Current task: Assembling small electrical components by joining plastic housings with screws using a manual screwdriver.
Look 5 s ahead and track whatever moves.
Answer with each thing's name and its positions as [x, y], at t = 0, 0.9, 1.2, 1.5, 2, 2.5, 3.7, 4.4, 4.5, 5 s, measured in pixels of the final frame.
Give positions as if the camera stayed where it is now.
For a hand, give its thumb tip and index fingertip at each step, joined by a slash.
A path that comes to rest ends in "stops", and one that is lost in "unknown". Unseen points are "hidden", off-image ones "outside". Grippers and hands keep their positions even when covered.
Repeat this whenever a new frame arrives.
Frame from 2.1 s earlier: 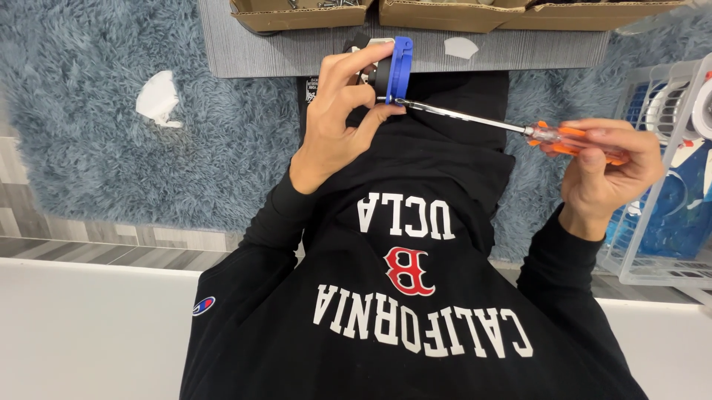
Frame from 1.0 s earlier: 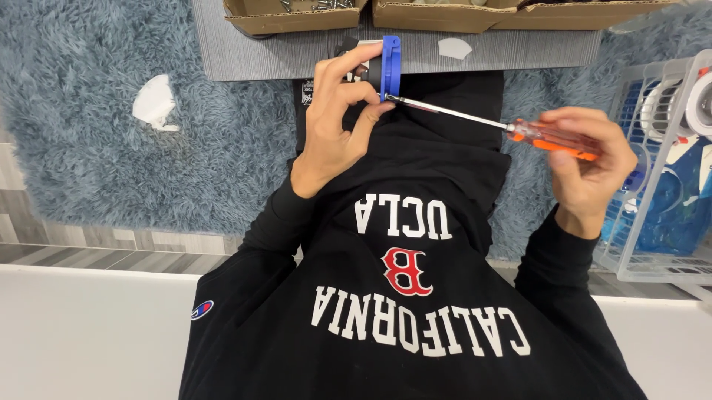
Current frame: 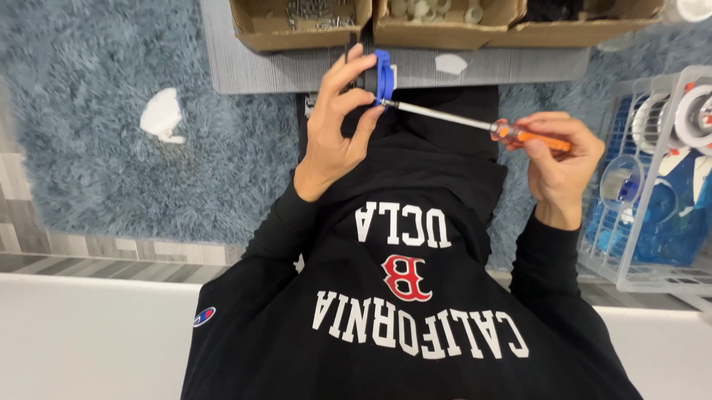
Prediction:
blue and black socket: [376, 78] [377, 75] [371, 72] [363, 55] [350, 55] [368, 112] [385, 103] [465, 112] [475, 108] [503, 75]
orange-handled screwdriver: [489, 128] [489, 118] [486, 116] [484, 107] [489, 106] [474, 95] [415, 164] stops
black rubber gasket: [352, 47] hidden hidden hidden hidden hidden hidden [430, 74] stops
small metal screw: [380, 101] [378, 95] [378, 90] [370, 74] [373, 69] [355, 51] hidden hidden hidden hidden
left hand: [386, 108]/[372, 101] [380, 99]/[371, 96] [377, 91]/[365, 91] [371, 83]/[357, 87] [362, 81]/[347, 80] [359, 122]/[365, 57] [373, 135]/[393, 80] [415, 140]/[423, 106] [423, 159]/[434, 125] [434, 113]/[441, 90]
right hand: [526, 142]/[536, 128] [519, 128]/[530, 110] [516, 129]/[527, 109] [541, 111]/[538, 88] [531, 123]/[538, 111] [515, 113]/[521, 101] [436, 150]/[441, 123] [447, 132]/[492, 98] [458, 133]/[502, 88] [482, 84]/[520, 59]

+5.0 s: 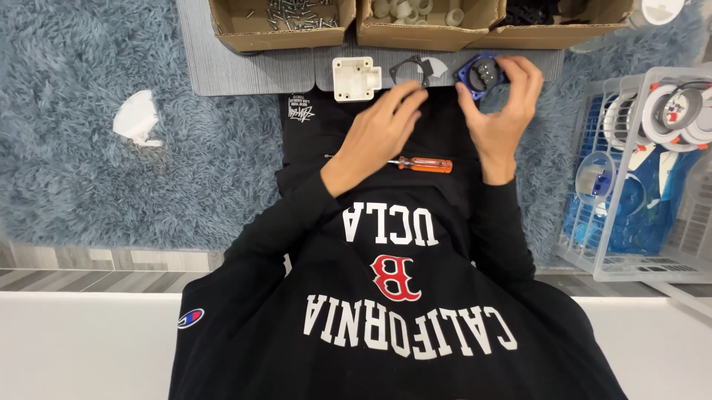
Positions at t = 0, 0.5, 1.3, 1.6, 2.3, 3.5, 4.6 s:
black rubber gasket: [409, 73] [429, 79] [420, 130] [422, 129] [423, 138] hidden hidden
left hand: [416, 113]/[422, 91] [421, 100]/[432, 90] [416, 135]/[420, 147] [407, 130]/[407, 129] [404, 134]/[412, 128] [376, 94]/[351, 47] [368, 106]/[356, 54]
right hand: [461, 85]/[496, 61] [447, 106]/[486, 70] [426, 145]/[423, 127] [428, 139]/[438, 122] [440, 140]/[442, 131] [406, 175]/[408, 157] [413, 167]/[416, 158]

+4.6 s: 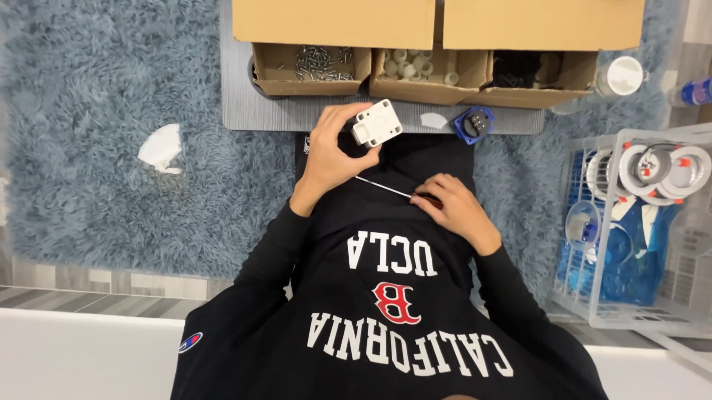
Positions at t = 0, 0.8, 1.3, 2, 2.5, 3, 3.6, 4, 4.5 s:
small white plastic fragment: [433, 120] [418, 124] [424, 123] [366, 106] [366, 108] [364, 110] [388, 113] [390, 119] [380, 122]
right hand: [414, 202]/[417, 194] [422, 133]/[409, 127] [424, 128]/[422, 126] [374, 111]/[365, 99] [375, 111]/[367, 101] [374, 114]/[364, 103] [404, 122]/[397, 114] [403, 125]/[397, 118] [388, 132]/[382, 121]

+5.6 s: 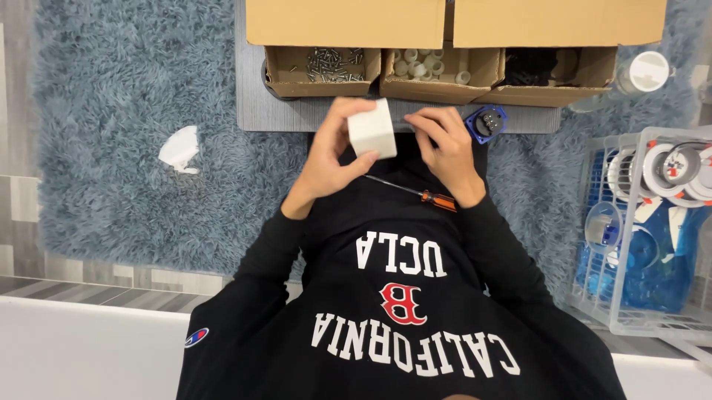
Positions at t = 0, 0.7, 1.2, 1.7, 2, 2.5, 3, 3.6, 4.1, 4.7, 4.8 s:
blue and black socket: [486, 123] [486, 123] [486, 123] [486, 123] [483, 132] [432, 169] [368, 144] [353, 139] [360, 138] [359, 144] [360, 144]
orange-handled screwdriver: [419, 193] [419, 193] [419, 193] [419, 193] [419, 193] [419, 193] [423, 200] [451, 193] [504, 169] [494, 174] [489, 179]
left hand: [380, 154]/[375, 103] [472, 8]/[455, 20] unknown
right hand: [417, 119]/[407, 116] [412, 133]/[407, 121] [403, 132]/[403, 124] [467, 140]/[480, 129] [464, 138]/[497, 119] [413, 183]/[449, 159] [429, 214]/[433, 198] [461, 205]/[458, 187] [516, 191]/[525, 162] [503, 197]/[521, 173] [502, 200]/[518, 177]

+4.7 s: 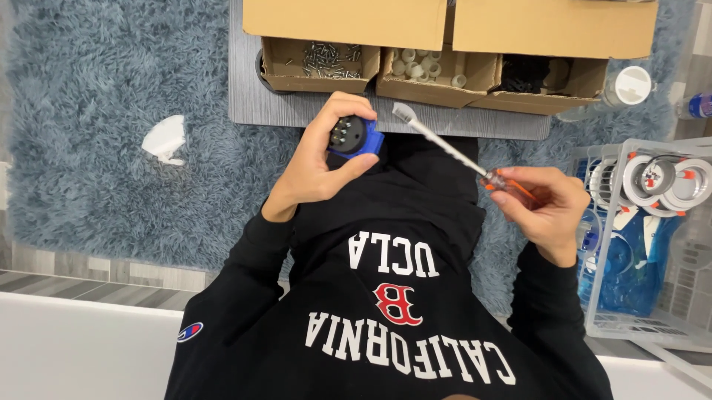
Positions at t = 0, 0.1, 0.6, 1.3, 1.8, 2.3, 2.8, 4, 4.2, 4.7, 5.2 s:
orange-handled screwdriver: [484, 174] [479, 179] [469, 177] [457, 183] [459, 187] [456, 184] [456, 181] [457, 180] [465, 183] [462, 180] [456, 186]
left hand: [371, 162]/[373, 120] [374, 158]/[374, 121] [383, 151]/[381, 125] [378, 149]/[377, 138] [384, 149]/[377, 147] [384, 149]/[378, 149] [382, 143]/[380, 146] [381, 147]/[377, 138] [386, 135]/[372, 133] [392, 141]/[380, 135] [386, 149]/[382, 139]
right hand: [492, 198]/[510, 175] [491, 201]/[507, 178] [486, 193]/[498, 172] [469, 185]/[475, 181] [467, 194]/[476, 182] [463, 191]/[469, 173] [463, 183]/[471, 170] [467, 195]/[477, 173] [474, 198]/[484, 175] [474, 194]/[485, 170] [472, 199]/[473, 184]

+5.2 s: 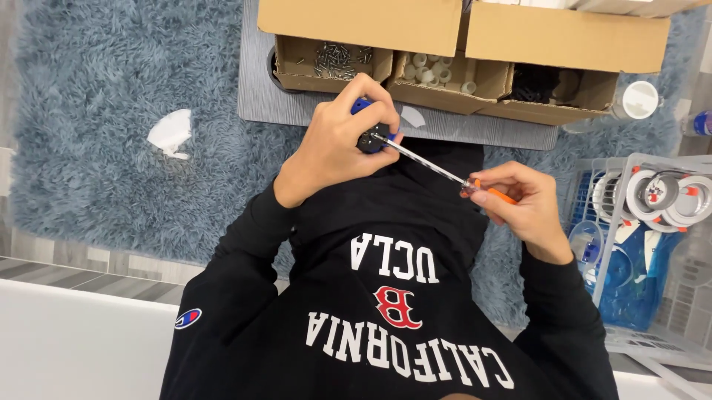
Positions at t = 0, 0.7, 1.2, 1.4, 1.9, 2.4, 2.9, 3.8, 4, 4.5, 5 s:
blue and black socket: [374, 130] [370, 126] [370, 126] [368, 124] [369, 126] [367, 122] [363, 121] [365, 121] [366, 124] [364, 123] [357, 121]
orange-handled screwdriver: [462, 182] [453, 183] [453, 181] [451, 177] [459, 179] [458, 175] [459, 176] [464, 175] [464, 181] [449, 178] [440, 177]
left hand: [394, 141]/[391, 130] [393, 135]/[387, 128] [390, 139]/[388, 127] [389, 136]/[386, 125] [390, 137]/[385, 127] [391, 132]/[382, 122] [390, 130]/[379, 118] [395, 130]/[382, 114] [387, 142]/[379, 121] [383, 138]/[374, 121] [379, 125]/[372, 115]
right hand: [477, 197]/[478, 181] [456, 198]/[465, 175] [459, 197]/[467, 176] [455, 194]/[466, 172] [479, 204]/[484, 179] [470, 192]/[484, 178] [469, 193]/[486, 177] [476, 188]/[492, 180] [480, 180]/[482, 187] [462, 181]/[468, 173] [447, 186]/[457, 169]

